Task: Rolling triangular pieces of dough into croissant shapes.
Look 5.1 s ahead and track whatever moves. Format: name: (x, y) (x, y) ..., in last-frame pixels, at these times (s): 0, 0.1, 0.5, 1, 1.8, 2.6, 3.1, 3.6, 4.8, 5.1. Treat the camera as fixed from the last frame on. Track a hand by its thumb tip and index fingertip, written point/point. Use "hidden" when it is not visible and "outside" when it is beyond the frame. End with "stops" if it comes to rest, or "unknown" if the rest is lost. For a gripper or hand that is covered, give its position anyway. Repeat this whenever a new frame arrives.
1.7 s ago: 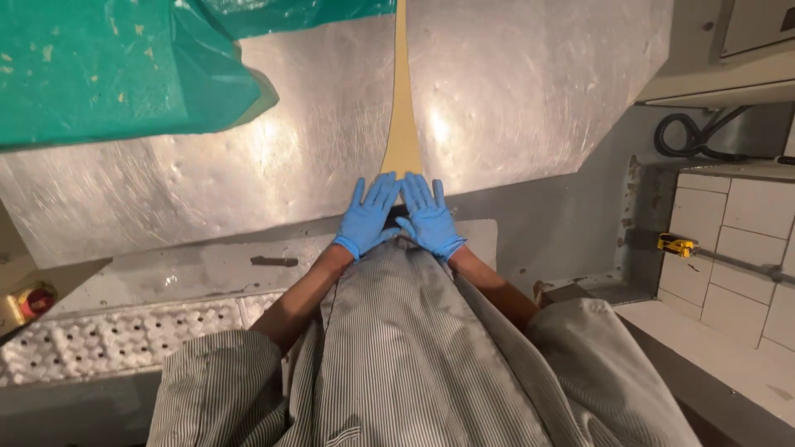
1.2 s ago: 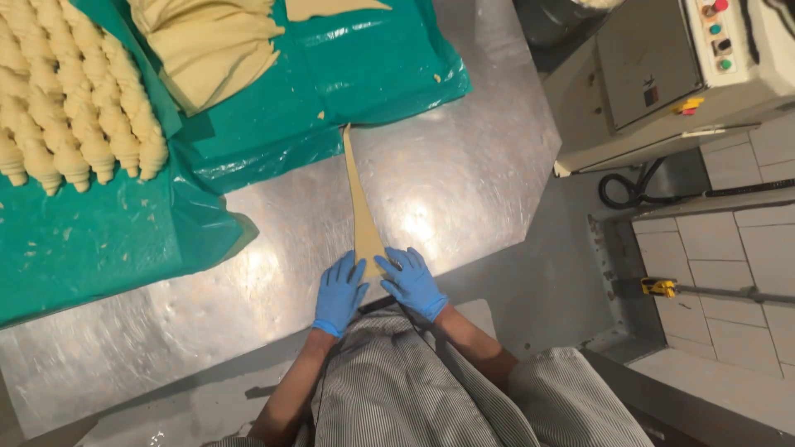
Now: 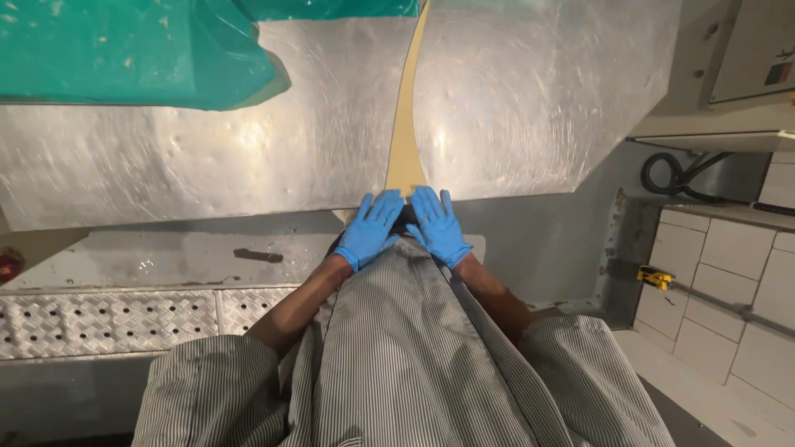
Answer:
dough triangle rolled into a croissant: (404, 147) (406, 150) (410, 155) (410, 159) (406, 160) (413, 168) (412, 173) (410, 177) (408, 186) (405, 187)
left hand: (398, 240)/(400, 201) (401, 237)/(402, 199) (411, 243)/(406, 200) (412, 241)/(408, 195) (413, 237)/(408, 192) (400, 207)/(410, 196) (407, 210)/(412, 195) (408, 210)/(410, 193) (409, 203)/(406, 173) (396, 191)/(396, 165)
right hand: (409, 228)/(413, 197) (411, 229)/(415, 197) (410, 232)/(415, 198) (408, 234)/(414, 198) (409, 224)/(414, 191) (419, 211)/(417, 197) (419, 210)/(420, 196) (414, 215)/(415, 195) (403, 212)/(413, 167) (417, 204)/(417, 180)

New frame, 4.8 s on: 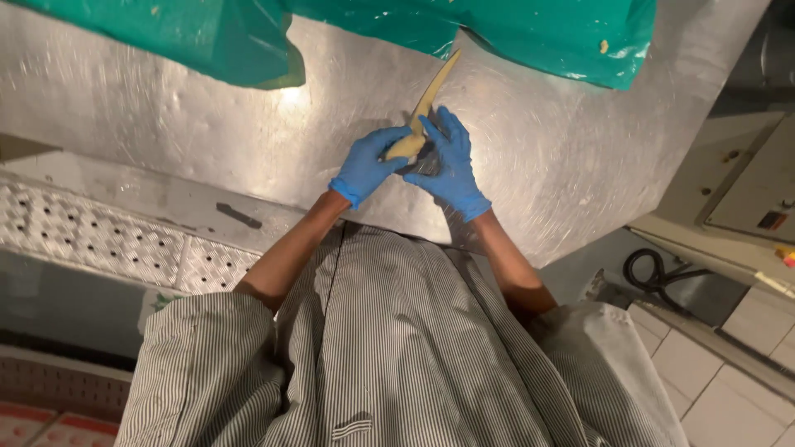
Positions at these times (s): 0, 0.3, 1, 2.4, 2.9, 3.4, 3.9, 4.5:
dough triangle rolled into a croissant: (409, 143) (407, 140) (422, 140) (438, 148) (436, 147) (439, 138) (439, 140) (427, 166)
left hand: (406, 162)/(409, 128) (398, 143)/(402, 114) (415, 147)/(424, 123) (427, 153)/(440, 125) (429, 158)/(442, 127) (427, 152)/(443, 120) (429, 152)/(441, 119) (418, 180)/(433, 146)
right hand: (400, 170)/(419, 120) (419, 162)/(422, 135) (441, 157)/(456, 157) (461, 160)/(482, 163) (463, 164)/(482, 163) (464, 159)/(480, 161) (465, 158)/(471, 160) (449, 172)/(459, 164)

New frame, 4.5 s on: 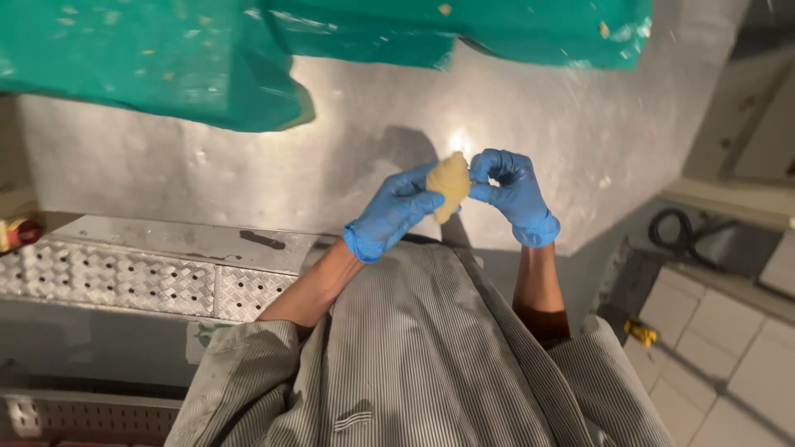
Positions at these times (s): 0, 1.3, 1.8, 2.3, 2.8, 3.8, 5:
dough triangle rolled into a croissant: (448, 185) outside outside outside outside hidden hidden
dough triangle rolled into a croissant: hidden hidden outside outside outside (407, 80) (425, 79)
left hand: (438, 197)/(451, 166) outside outside (185, 5)/outside (325, 83)/(325, 73) (377, 101)/(391, 91) (429, 173)/(436, 124)
right hand: (467, 188)/(477, 180) (367, 66)/(384, 19) outside outside outside (420, 13)/(401, 7) outside

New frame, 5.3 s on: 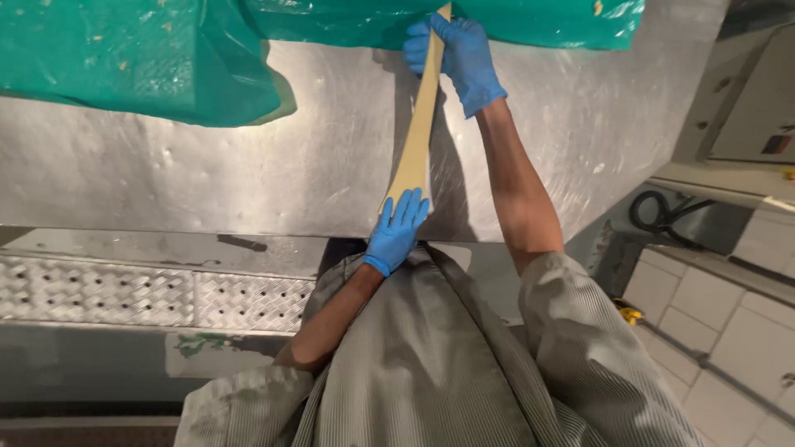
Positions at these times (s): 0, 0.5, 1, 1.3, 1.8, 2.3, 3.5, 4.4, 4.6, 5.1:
dough triangle rolled into a croissant: (414, 151) (412, 151) (414, 177) (413, 162) (414, 167) (417, 165) (411, 165) (412, 187) (414, 188) (415, 194)
left hand: (414, 231)/(423, 198) (400, 231)/(422, 204) (397, 256)/(411, 234) (394, 239)/(392, 206) (408, 256)/(410, 212) (414, 253)/(416, 207) (414, 252)/(412, 206) (402, 227)/(411, 214) (405, 229)/(413, 214) (407, 232)/(412, 218)
right hand: (432, 17)/(419, 30) outside outside (421, 221)/(424, 184) (412, 252)/(419, 214) (413, 248)/(424, 210) (409, 243)/(418, 207) (418, 231)/(418, 217) stops

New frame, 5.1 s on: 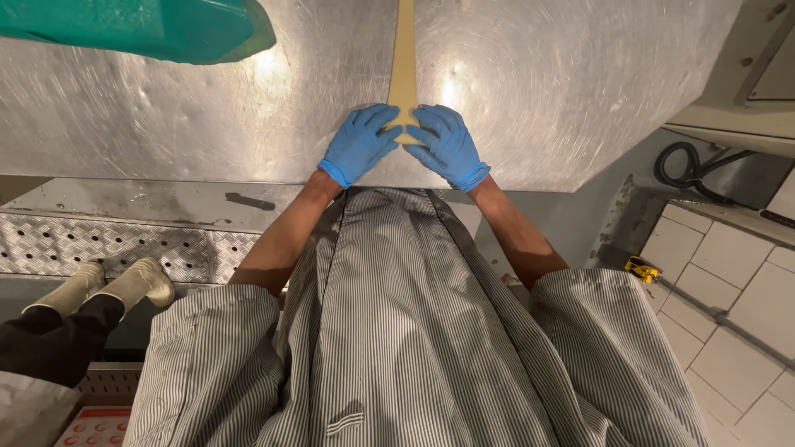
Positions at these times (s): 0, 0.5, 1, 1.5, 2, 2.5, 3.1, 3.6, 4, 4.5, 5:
dough triangle rolled into a croissant: (402, 102) (401, 101) (399, 102) (392, 90) (343, 92) (369, 106) (385, 113) (393, 118) (404, 118) stops
left hand: (392, 147)/(398, 130) (395, 144)/(401, 117) (395, 139)/(400, 113) (384, 129)/(406, 91) (330, 103)/(335, 60) (364, 126)/(378, 86) (372, 131)/(391, 93) (367, 129)/(389, 90) (386, 137)/(411, 94) (383, 128)/(404, 92) (403, 136)/(418, 99)
right hand: (408, 149)/(408, 127) (405, 144)/(407, 124) (401, 143)/(405, 119) (390, 132)/(398, 93) (357, 118)/(369, 77) (389, 125)/(402, 122) (403, 138)/(423, 133) (421, 138)/(437, 135) (424, 137)/(440, 130) (434, 135)/(451, 129) (434, 133)/(451, 125)

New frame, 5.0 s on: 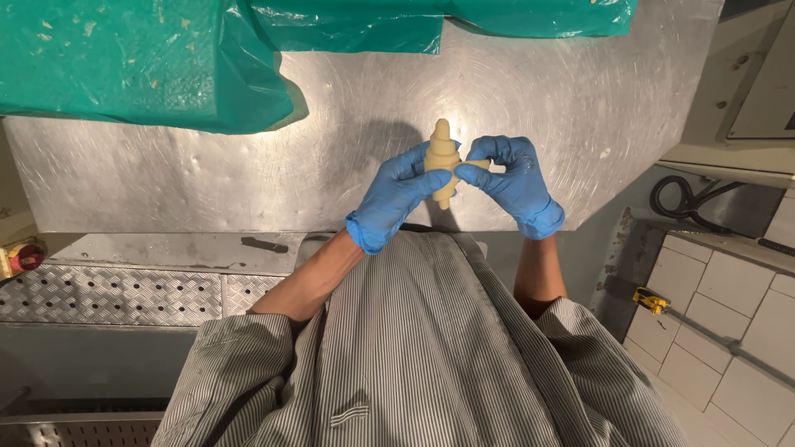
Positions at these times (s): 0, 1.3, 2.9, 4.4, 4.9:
dough triangle rolled into a croissant: (441, 161) (441, 165) outside outside outside
left hand: (439, 175)/(445, 148) (433, 180)/(437, 145) outside (335, 216)/(339, 193) (337, 212)/(339, 191)
right hand: (461, 172)/(473, 165) (456, 162)/(465, 163) (412, 146)/(429, 108) unknown

